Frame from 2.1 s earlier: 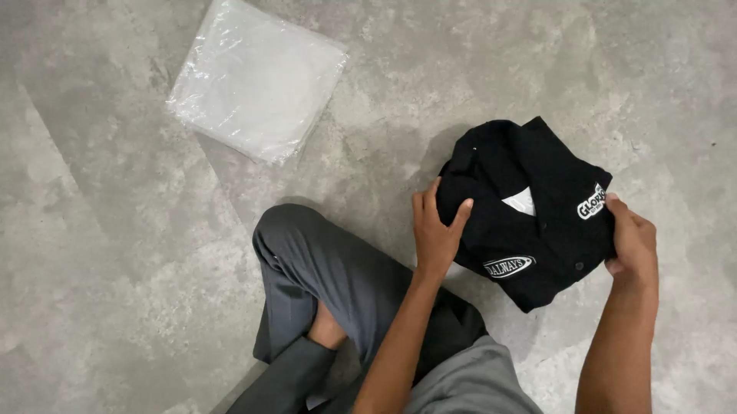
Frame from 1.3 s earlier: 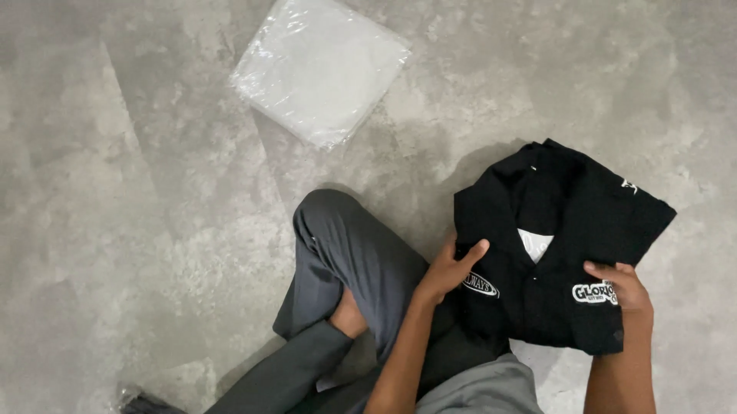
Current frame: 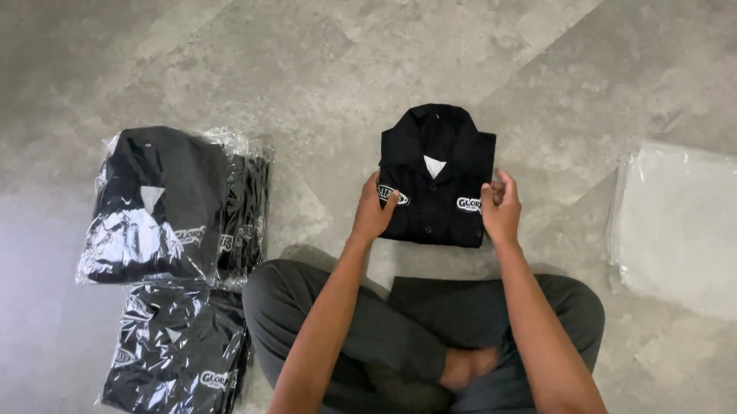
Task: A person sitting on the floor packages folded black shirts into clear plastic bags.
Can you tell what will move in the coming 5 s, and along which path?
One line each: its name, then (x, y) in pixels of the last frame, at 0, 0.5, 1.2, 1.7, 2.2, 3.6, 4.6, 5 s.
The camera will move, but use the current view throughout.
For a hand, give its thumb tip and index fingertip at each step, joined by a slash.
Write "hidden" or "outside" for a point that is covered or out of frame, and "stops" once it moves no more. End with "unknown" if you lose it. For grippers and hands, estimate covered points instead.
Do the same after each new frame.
clear plastic bag: (685, 228) (685, 228) (705, 235) (704, 229) (553, 195) (411, 163) (383, 182) (372, 183)
left hand: (398, 189)/(379, 170) (474, 214)/(487, 199) (628, 267)/(607, 252) (656, 245)/(628, 239) (502, 185)/(496, 171) (406, 223)/(406, 195) (306, 136)/(324, 138) (289, 136)/(298, 130)
right hand: (487, 183)/(501, 171) (534, 206)/(535, 194) (611, 263)/(621, 262) (628, 260)/(627, 242) (612, 242)/(623, 233) (487, 175)/(482, 184) (421, 187)/(422, 190) (393, 202)/(402, 203)

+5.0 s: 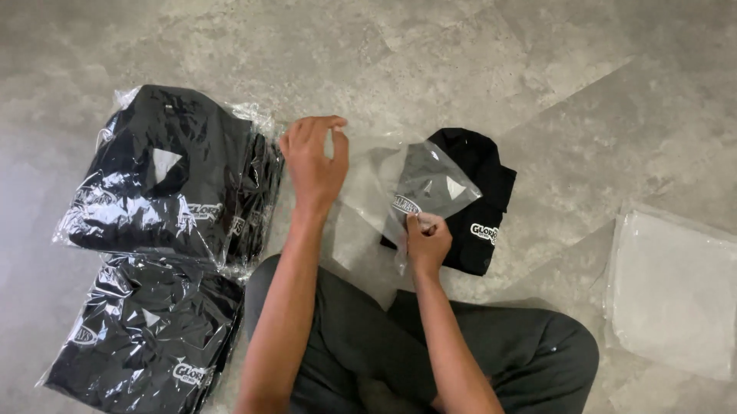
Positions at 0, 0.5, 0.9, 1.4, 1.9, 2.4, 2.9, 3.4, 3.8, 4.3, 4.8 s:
folded black shirt with white logos: (450, 201) (450, 201) (454, 206) (476, 230) (488, 231) stops
clear plastic bag: (397, 193) (380, 182) (376, 181) (367, 176) stops
left hand: (336, 129)/(348, 125) (421, 201)/(417, 178) (419, 205)/(413, 175) (414, 205)/(409, 181) (423, 205)/(415, 180) (434, 212)/(432, 186) (434, 213)/(431, 186) (435, 216)/(433, 187) stops
right hand: (410, 215)/(417, 218) (419, 232)/(426, 223) (484, 237)/(501, 238) (508, 259)/(528, 254) (444, 227)/(449, 214) (447, 216)/(450, 214) (453, 211)/(454, 211) (470, 203)/(469, 203) (441, 200)/(449, 194) (467, 191)/(468, 193) (440, 179)/(445, 178)

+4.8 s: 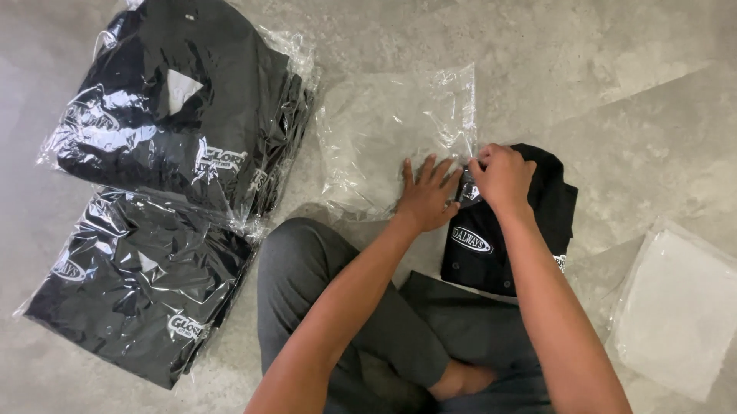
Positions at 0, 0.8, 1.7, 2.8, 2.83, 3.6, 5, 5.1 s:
clear plastic bag: (397, 143) (400, 150) (389, 151) (376, 149) (377, 148) (371, 142) (503, 187) (503, 187)
left hand: (459, 204)/(460, 170) (449, 185)/(456, 155) (446, 172)/(451, 145) (446, 162)/(454, 135) (446, 164)/(453, 135) (446, 167)/(453, 136) (433, 187)/(442, 163) (435, 185)/(443, 162)
right hand: (476, 160)/(481, 160) (485, 182)/(484, 182) (465, 174)/(465, 173) (462, 160)/(462, 159) (462, 161)/(463, 159) (465, 146)/(476, 140) (528, 239)/(533, 238) (548, 230)/(560, 226)

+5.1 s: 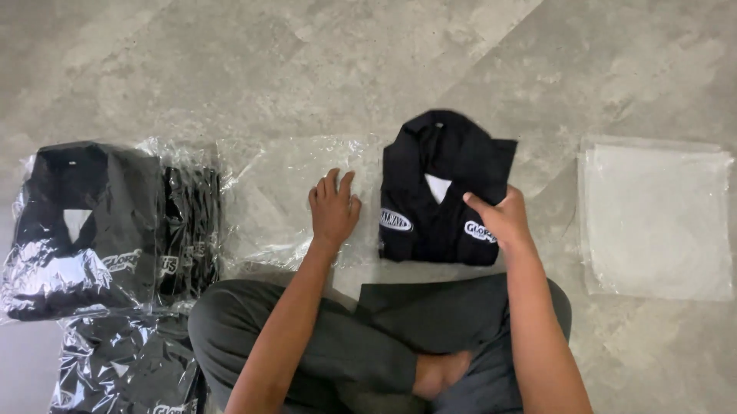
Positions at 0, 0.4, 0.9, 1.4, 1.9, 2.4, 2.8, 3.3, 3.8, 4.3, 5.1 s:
folded black shirt with white logos: (443, 192) (474, 164) (476, 163) (477, 164) (479, 170) (466, 180) (466, 180) (469, 177) (463, 179) (462, 182) (463, 186)
left hand: (353, 198)/(351, 174) (352, 197)/(350, 175) (351, 198)/(350, 176) (411, 157)/(397, 140) (434, 155)/(431, 159) (424, 184)/(424, 188) (448, 182)/(429, 180) (456, 176)/(443, 176) (444, 192)/(436, 187) (437, 205)/(429, 196) (411, 166)/(415, 184)
right hand: (463, 195)/(476, 186) (515, 165)/(535, 150) (487, 177)/(518, 183) (513, 179)/(545, 181) (488, 197)/(517, 193) (497, 193)/(509, 198) (483, 216)/(489, 238) (526, 194)/(499, 189) (514, 181)/(511, 201) (484, 206)/(493, 205) (514, 171)/(509, 187)

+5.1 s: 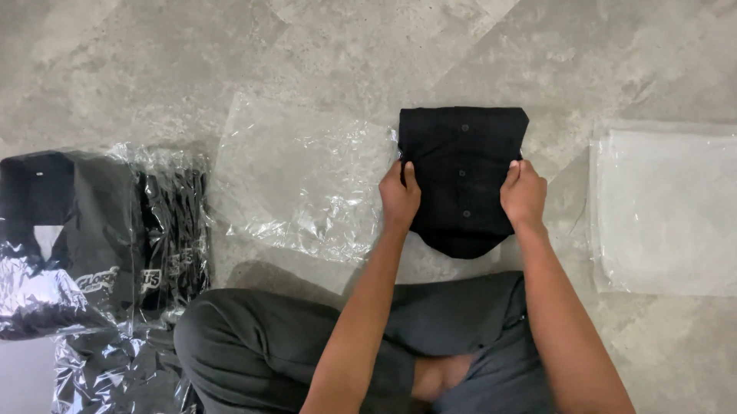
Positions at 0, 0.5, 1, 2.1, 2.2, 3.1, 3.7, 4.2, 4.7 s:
folded black shirt with white logos: (462, 179) (462, 183) (462, 184) (449, 180) (446, 181) (437, 188) (427, 190) (432, 191) (461, 183)
left hand: (406, 161)/(410, 180) (412, 166)/(406, 174) (416, 190)/(413, 164) (444, 208)/(430, 164) (443, 210)/(430, 165) (391, 193)/(407, 159) (384, 184)/(397, 157) (371, 189)/(375, 179) (369, 205)/(382, 184)
right hand: (516, 161)/(512, 178) (516, 156)/(520, 167) (475, 181)/(522, 176) (463, 192)/(482, 168) (444, 192)/(475, 168) (431, 211)/(467, 181) (401, 221)/(446, 178) (410, 224)/(453, 175) (439, 207)/(466, 180)

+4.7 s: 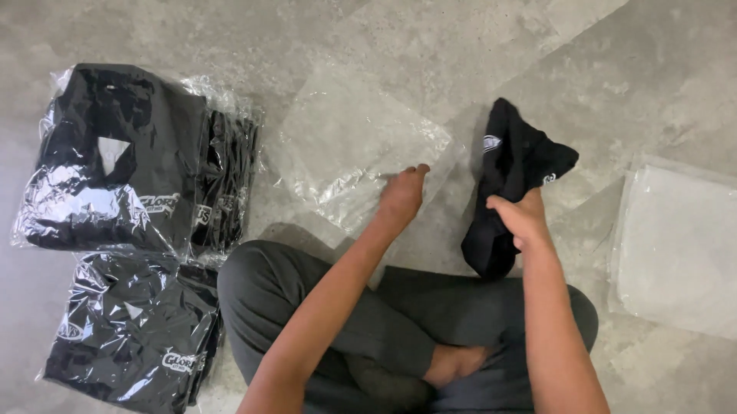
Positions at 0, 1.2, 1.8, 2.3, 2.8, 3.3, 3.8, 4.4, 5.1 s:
folded black shirt with white logos: (510, 184) (459, 200) (444, 206) (443, 214) (427, 193) (429, 171) (421, 169) (413, 169) (408, 153)
clear plastic bag: (359, 152) (379, 111) (372, 99) (368, 101) (359, 92) (359, 85) (365, 93) (360, 99) (368, 109)
left hand: (410, 190)/(425, 172) (389, 188)/(387, 182) (378, 157)/(380, 158) (392, 148)/(395, 145) (411, 158)/(414, 152) (394, 152)/(398, 150) (393, 178)/(364, 184) (379, 185)/(386, 188) (395, 206)/(398, 203)
right hand: (486, 202)/(513, 183) (459, 227)/(485, 180) (442, 239)/(471, 190) (441, 225)/(456, 187) (416, 215)/(442, 166) (420, 195)/(451, 143) (417, 191)/(446, 144) (402, 178)/(433, 143) (400, 169)/(438, 125)

